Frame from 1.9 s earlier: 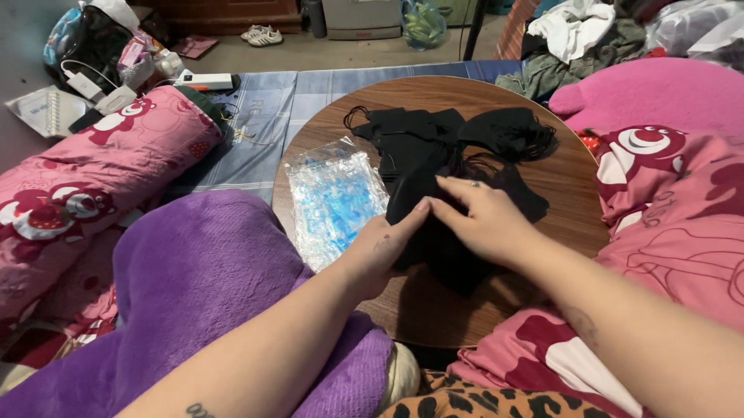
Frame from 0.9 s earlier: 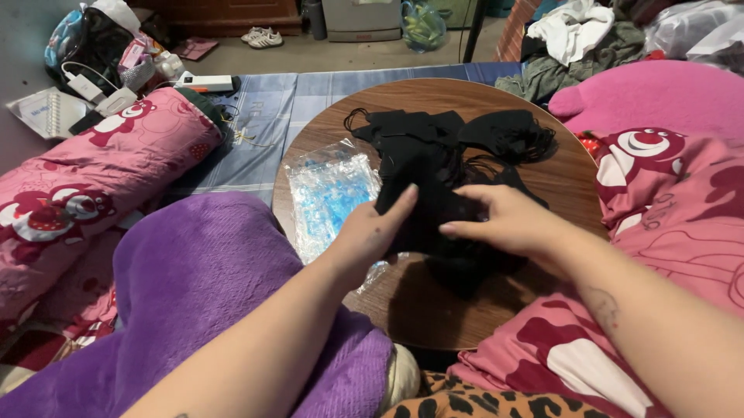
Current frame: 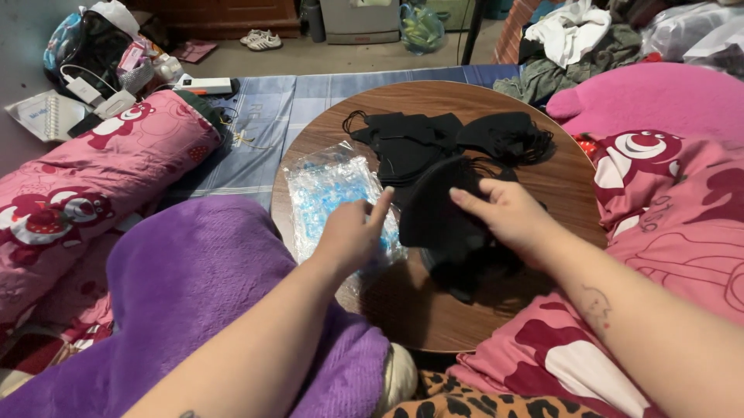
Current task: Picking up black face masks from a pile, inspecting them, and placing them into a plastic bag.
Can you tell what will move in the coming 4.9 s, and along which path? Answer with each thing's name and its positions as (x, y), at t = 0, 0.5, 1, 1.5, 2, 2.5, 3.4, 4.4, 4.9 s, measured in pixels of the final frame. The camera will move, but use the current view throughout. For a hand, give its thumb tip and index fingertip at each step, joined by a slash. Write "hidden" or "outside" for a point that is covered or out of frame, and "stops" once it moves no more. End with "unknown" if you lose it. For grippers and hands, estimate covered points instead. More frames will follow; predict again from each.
stack of black face masks: (442, 211) (444, 213) (444, 215) (444, 217) (444, 219) (445, 220) (443, 225) (445, 226) (441, 214)
clear plastic bag with blue print: (337, 209) (337, 209) (337, 209) (337, 209) (337, 209) (337, 209) (344, 208) (348, 209) (376, 194)
left hand: (397, 192)/(380, 221) (376, 262)/(346, 251) (341, 243)/(327, 239) (359, 251)/(319, 242) (341, 253)/(323, 248) (378, 253)/(320, 242) (359, 246)/(344, 239) (362, 247)/(347, 240) (382, 198)/(374, 204)
right hand: (448, 194)/(448, 202) (447, 196)/(448, 201) (446, 198)/(444, 198) (446, 200)/(443, 198) (445, 202)/(443, 200) (443, 203)/(441, 203) (441, 209)/(440, 208) (442, 210)/(443, 212) (449, 194)/(444, 199)

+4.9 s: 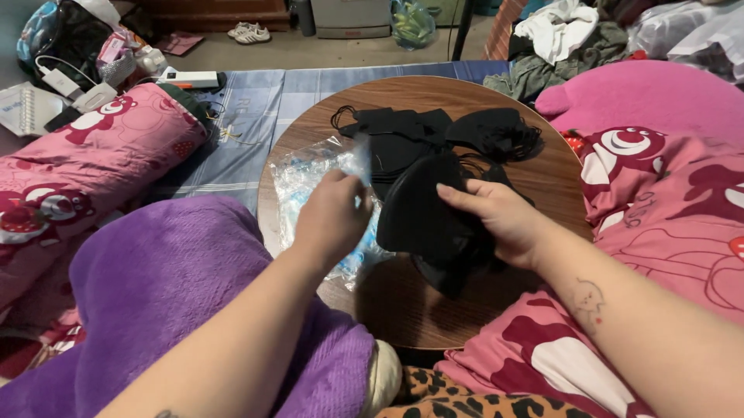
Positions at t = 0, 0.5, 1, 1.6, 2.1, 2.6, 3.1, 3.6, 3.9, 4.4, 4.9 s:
stack of black face masks: (425, 211) (410, 210) (451, 173) (420, 213) (422, 212) (423, 205) (426, 202) (447, 190) (455, 199) (470, 189) (429, 222)
clear plastic bag with blue print: (358, 192) (379, 185) (402, 178) (387, 161) (387, 158) (379, 167) (373, 168) (389, 191) (391, 202) (390, 225) (379, 214)
left hand: (367, 195)/(359, 201) (397, 216)/(401, 198) (378, 178)/(388, 200) (360, 173)/(360, 181) (345, 166)/(346, 177) (353, 161)/(351, 176) (354, 163)/(357, 173) (376, 176)/(376, 190) (380, 181)/(378, 194) (370, 188)/(360, 196) (358, 178)/(335, 175)
right hand: (433, 191)/(429, 196) (417, 183)/(415, 194) (464, 143)/(447, 152) (427, 189)/(427, 199) (428, 190)/(427, 199) (431, 184)/(431, 191) (433, 180)/(434, 186) (462, 160)/(443, 168) (467, 165)/(440, 175) (480, 156)/(451, 164) (432, 200)/(430, 207)

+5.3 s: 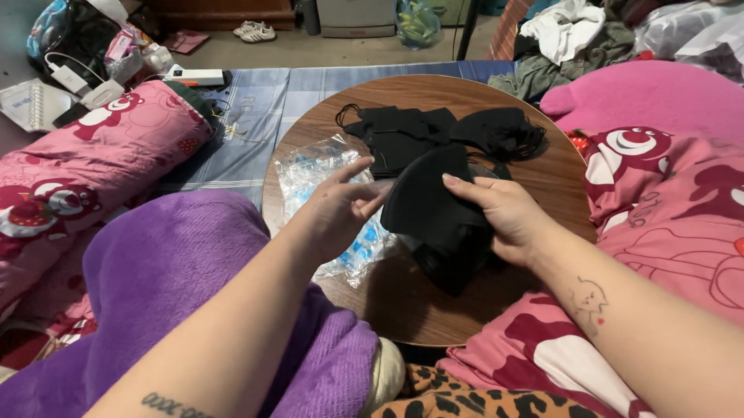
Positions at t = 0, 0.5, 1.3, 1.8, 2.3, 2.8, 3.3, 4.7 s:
stack of black face masks: (432, 204) (429, 205) (425, 219) (433, 215) (443, 217) (442, 217) (412, 213) (462, 221)
clear plastic bag with blue print: (381, 209) (385, 190) (383, 188) (384, 174) (391, 161) (379, 137) (427, 147) (398, 146)
left hand: (378, 190)/(369, 156) (374, 181)/(368, 158) (323, 164)/(338, 175) (346, 173)/(352, 181) (348, 161)/(376, 168) (329, 131)/(352, 128) (399, 169)/(413, 170) (434, 204)/(445, 174)
right hand: (441, 179)/(443, 188) (441, 182)/(439, 193) (428, 200)/(430, 207) (437, 196)/(437, 201) (441, 194)/(442, 197) (437, 198)/(439, 190) (425, 218)/(415, 207) (449, 175)/(439, 183)

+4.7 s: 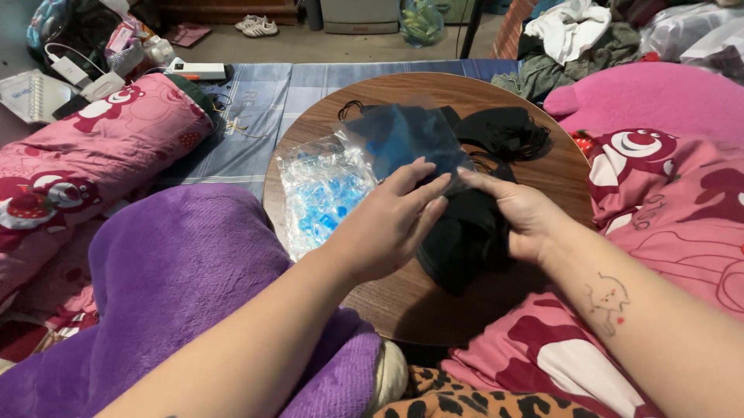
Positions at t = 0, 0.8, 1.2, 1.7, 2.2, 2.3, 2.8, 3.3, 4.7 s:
stack of black face masks: (467, 221) (451, 208) (428, 177) (438, 186) (450, 174) (460, 187) (439, 211) (440, 216) (456, 176)
clear plastic bag with blue print: (405, 144) (423, 155) (433, 165) (451, 176) (461, 175) (472, 189) (458, 211) (458, 216) (463, 172)
left hand: (441, 203)/(452, 173) (440, 195)/(447, 168) (471, 218)/(479, 186) (499, 243)/(506, 205) (476, 215)/(482, 205) (430, 176)/(436, 174) (400, 162)/(403, 189) (423, 188)/(412, 204) (385, 149)/(401, 163)
right hand: (455, 174)/(444, 183) (447, 176)/(440, 175) (447, 178)/(443, 179) (458, 178)/(460, 179) (462, 176)/(469, 172) (456, 170)/(461, 166) (433, 213)/(436, 196) (425, 221)/(428, 205) (502, 136)/(477, 142)

